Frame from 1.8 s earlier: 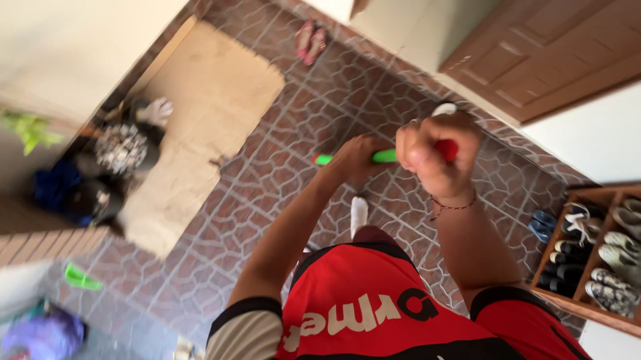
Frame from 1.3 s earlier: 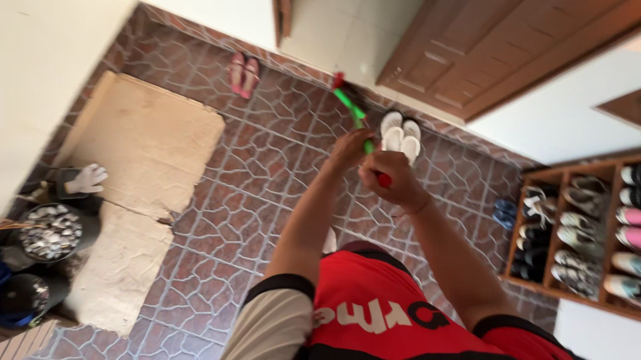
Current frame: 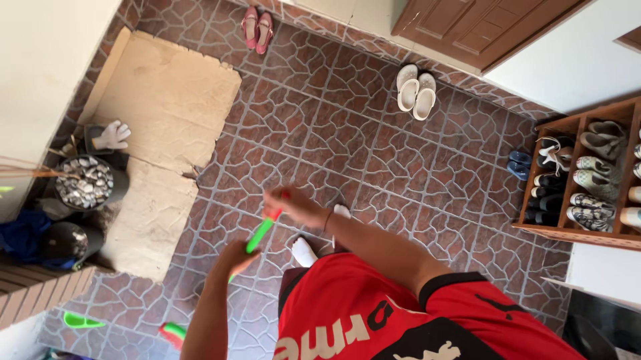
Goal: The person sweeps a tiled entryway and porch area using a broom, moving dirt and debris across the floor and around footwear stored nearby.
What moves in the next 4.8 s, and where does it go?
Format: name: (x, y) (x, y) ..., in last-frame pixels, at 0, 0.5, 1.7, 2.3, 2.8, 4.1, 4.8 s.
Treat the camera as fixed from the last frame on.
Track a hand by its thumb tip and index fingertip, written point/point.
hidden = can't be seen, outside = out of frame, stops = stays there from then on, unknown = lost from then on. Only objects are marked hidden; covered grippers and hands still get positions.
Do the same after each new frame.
green and red broom: (248, 248) (368, 145) (341, 45) (323, 232) (237, 344) (311, 91) outside
left hand: (261, 252)/(250, 256) (382, 152)/(381, 140) (346, 88)/(340, 79) (311, 248)/(314, 237) (243, 286)/(260, 303) (302, 116)/(305, 114) (229, 359)/outside
right hand: (265, 197)/(276, 210) (444, 110)/(428, 120) (314, 70)/(319, 79) (344, 254)/(334, 266) (259, 307)/(258, 312) (298, 135)/(291, 130) outside

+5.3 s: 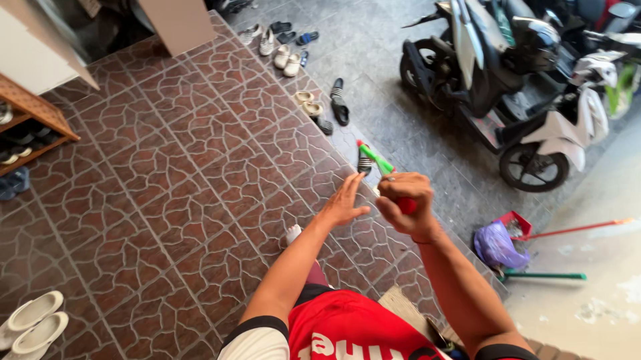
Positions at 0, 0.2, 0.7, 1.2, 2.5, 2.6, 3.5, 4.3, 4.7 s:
green and red broom: (388, 178) (348, 186) (190, 243) (181, 186) outside outside (275, 6) (302, 153) (233, 261)
left hand: (369, 212)/(362, 173) (364, 204)/(358, 176) (219, 234)/(212, 241) (213, 189)/(208, 196) (205, 45)/(187, 13) (220, 23)/outside (285, 55)/(286, 53) (290, 181)/(295, 180) (220, 274)/(221, 284)
right hand: (380, 197)/(397, 204) (376, 196)/(395, 208) (242, 167)/(256, 186) (166, 129)/(189, 145) outside outside outside (289, 171)/(278, 182) (218, 202)/(207, 214)

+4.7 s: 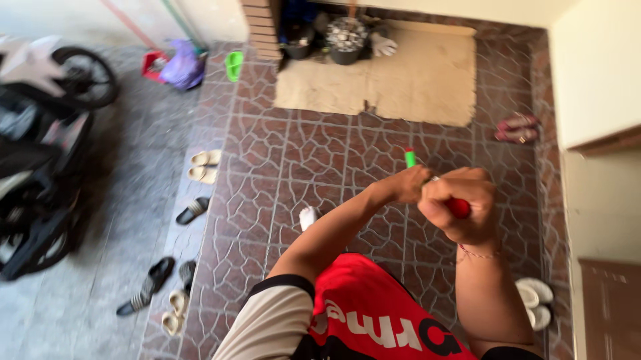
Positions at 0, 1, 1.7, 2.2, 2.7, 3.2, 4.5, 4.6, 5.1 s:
green and red broom: (426, 180) (298, 128) (401, 150) outside outside outside (423, 247) (427, 247) (585, 340)
left hand: (432, 194)/(436, 187) (310, 152)/(312, 146) (395, 171)/(388, 167) (615, 264)/(636, 262) (620, 251)/(623, 253) (592, 233)/(597, 229) (397, 240)/(399, 242) (397, 235)/(398, 238) (508, 320)/(509, 317)
right hand: (426, 202)/(438, 205) (311, 118)/(310, 124) (484, 143)/(471, 165) outside outside outside (526, 266)/(518, 270) (542, 272)/(530, 276) outside

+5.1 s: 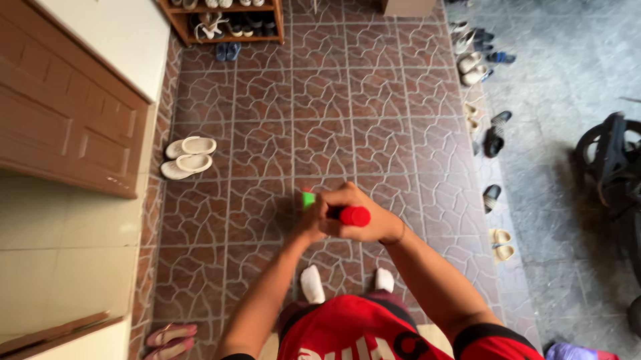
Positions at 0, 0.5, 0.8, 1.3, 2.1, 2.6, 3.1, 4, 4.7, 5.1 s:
green and red broom: (325, 209) (272, 208) (323, 200) (404, 184) (358, 156) (306, 140) (412, 96) (470, 71) (403, 104) (301, 80)
left hand: (339, 210)/(335, 212) (287, 206)/(280, 209) (341, 200)/(332, 206) (414, 196)/(406, 197) (369, 171)/(362, 175) (314, 158)/(305, 162) (418, 117)/(412, 120) (476, 74)/(470, 75) (398, 101)/(399, 103) (294, 73)/(297, 79)
right hand: (325, 225)/(331, 222) (318, 194)/(315, 196) (372, 166)/(368, 175) (419, 165)/(429, 177) (384, 126)/(387, 135) (333, 93)/(338, 109) (451, 54)/(450, 73) outside outside outside

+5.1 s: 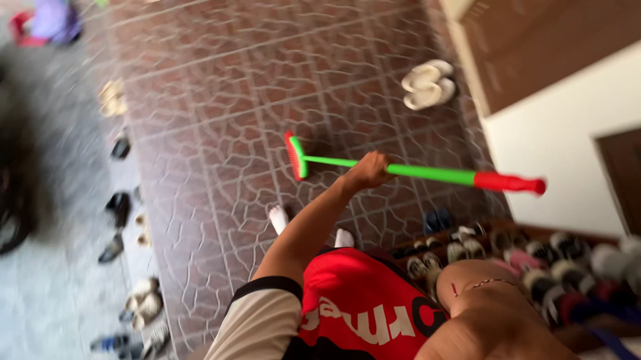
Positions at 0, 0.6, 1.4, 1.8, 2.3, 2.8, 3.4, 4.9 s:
green and red broom: (386, 168) (369, 150) (204, 133) (320, 64) (356, 40) (238, 39) outside outside
left hand: (396, 172)/(391, 168) (384, 157)/(379, 158) (235, 136)/(230, 138) (350, 88)/(355, 82) (365, 67)/(366, 59) (256, 51)/(249, 54) outside outside
right hand: outside/(494, 338) outside (227, 103)/(235, 109) (313, 15)/(333, 51) outside outside/(301, 16) outside outside

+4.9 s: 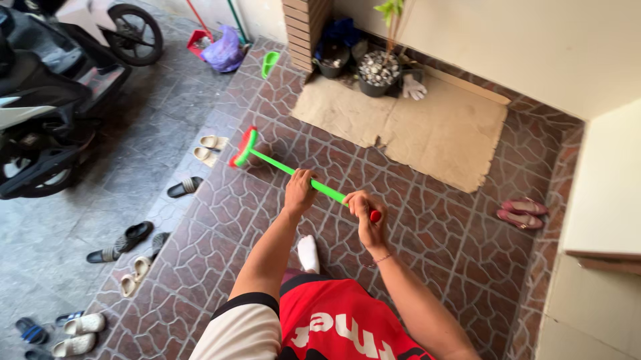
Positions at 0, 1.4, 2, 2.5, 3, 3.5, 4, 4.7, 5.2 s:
green and red broom: (306, 180) (393, 93) (304, 67) (299, 194) (340, 267) (264, 313) (184, 359) outside outside
left hand: (318, 184)/(315, 177) (404, 107)/(399, 107) (314, 87)/(307, 77) (308, 185)/(306, 195) (332, 259)/(326, 263) (270, 284)/(252, 297) (294, 323)/(284, 346) outside outside
right hand: (360, 198)/(360, 215) (470, 51)/(462, 80) (339, 23)/(354, 38) (287, 115)/(308, 114) (294, 249)/(310, 234) (279, 331)/(283, 308) outside/(208, 350) outside outside

